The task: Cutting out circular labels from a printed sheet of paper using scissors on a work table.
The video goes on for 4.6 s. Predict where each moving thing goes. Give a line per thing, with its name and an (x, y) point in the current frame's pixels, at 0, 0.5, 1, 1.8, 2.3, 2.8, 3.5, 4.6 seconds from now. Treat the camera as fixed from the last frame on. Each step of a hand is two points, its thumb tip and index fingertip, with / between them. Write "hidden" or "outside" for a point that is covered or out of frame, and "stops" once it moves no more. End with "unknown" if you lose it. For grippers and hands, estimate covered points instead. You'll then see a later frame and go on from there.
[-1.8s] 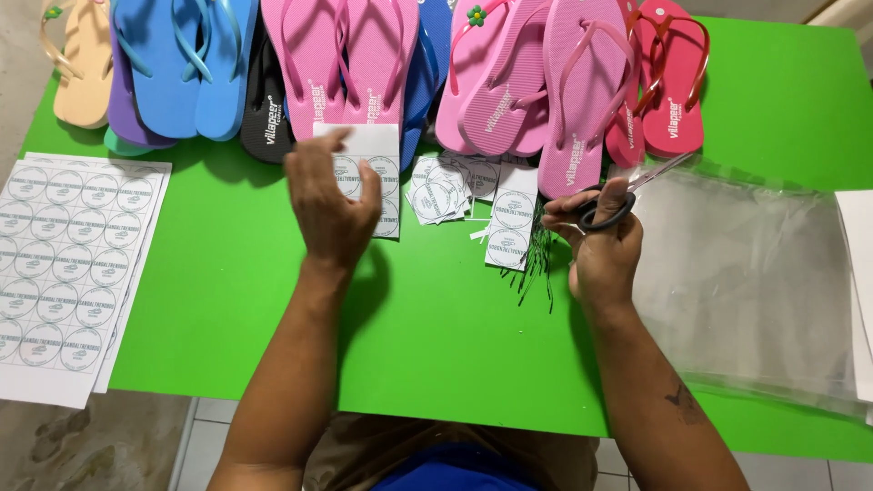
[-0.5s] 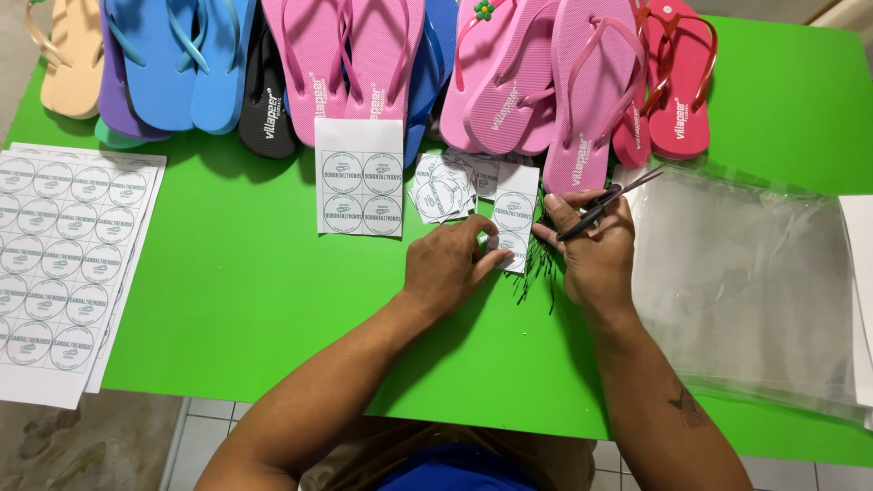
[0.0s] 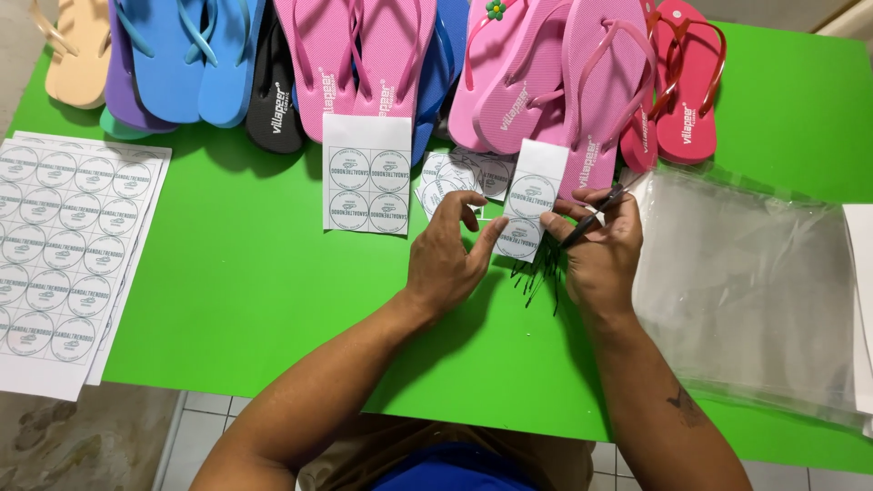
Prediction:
black-handled scissors: (600, 209) (606, 212) (629, 208) (558, 222) (503, 253) stops
paper strip with two round labels: (529, 205) (530, 196) (514, 202) (456, 178) (456, 181) (469, 188) stops
left hand: (502, 221)/(482, 205) (511, 226)/(497, 210) (483, 206)/(474, 201) (480, 189)/(477, 204) (480, 200)/(480, 197) stops
right hand: (544, 210)/(590, 198) (543, 210)/(589, 201) (562, 203)/(607, 198) (544, 217)/(518, 233) (490, 259)/(484, 292) (492, 255)/(488, 292) stops

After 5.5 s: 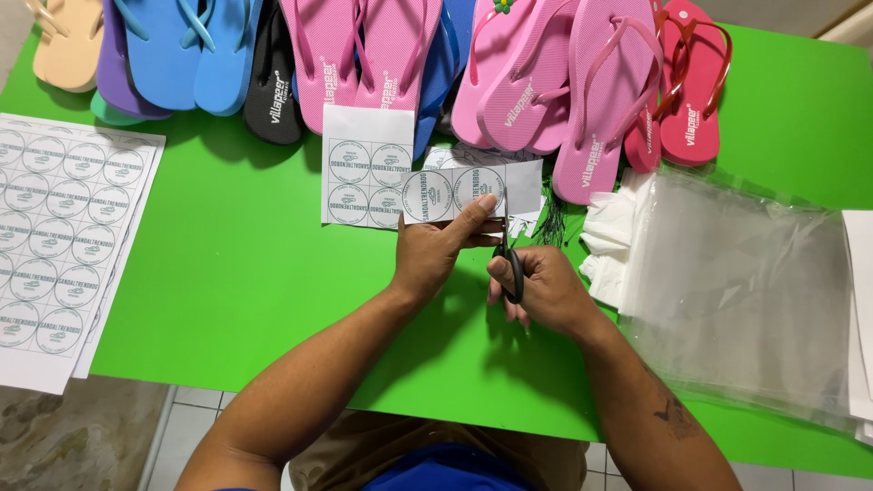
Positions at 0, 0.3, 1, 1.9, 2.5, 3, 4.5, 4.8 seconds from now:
paper strip with two round labels: (468, 191) (469, 191) (466, 190) (472, 198) (472, 198) (476, 199) stops
left hand: (491, 205)/(488, 202) (491, 208)/(490, 203) (490, 205)/(488, 203) (497, 206)/(489, 200) (499, 206)/(491, 201) (503, 209)/(494, 205) (505, 220)/(495, 212) (507, 216)/(495, 210)

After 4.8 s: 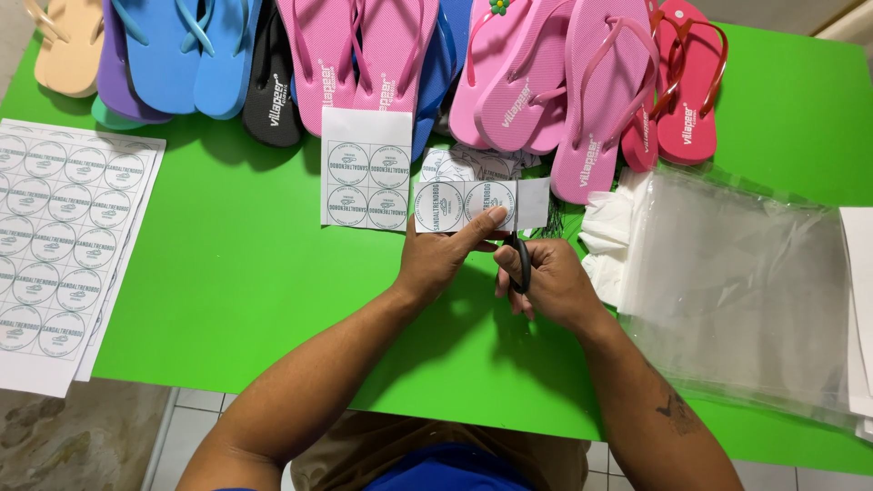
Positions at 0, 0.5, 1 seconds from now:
black-handled scissors: (518, 243) (567, 210) (594, 213)
left hand: (505, 217)/(494, 211) (511, 215)/(498, 208) (493, 196)/(487, 201)
right hand: (497, 247)/(501, 287) (557, 202)/(526, 245) (533, 217)/(566, 203)

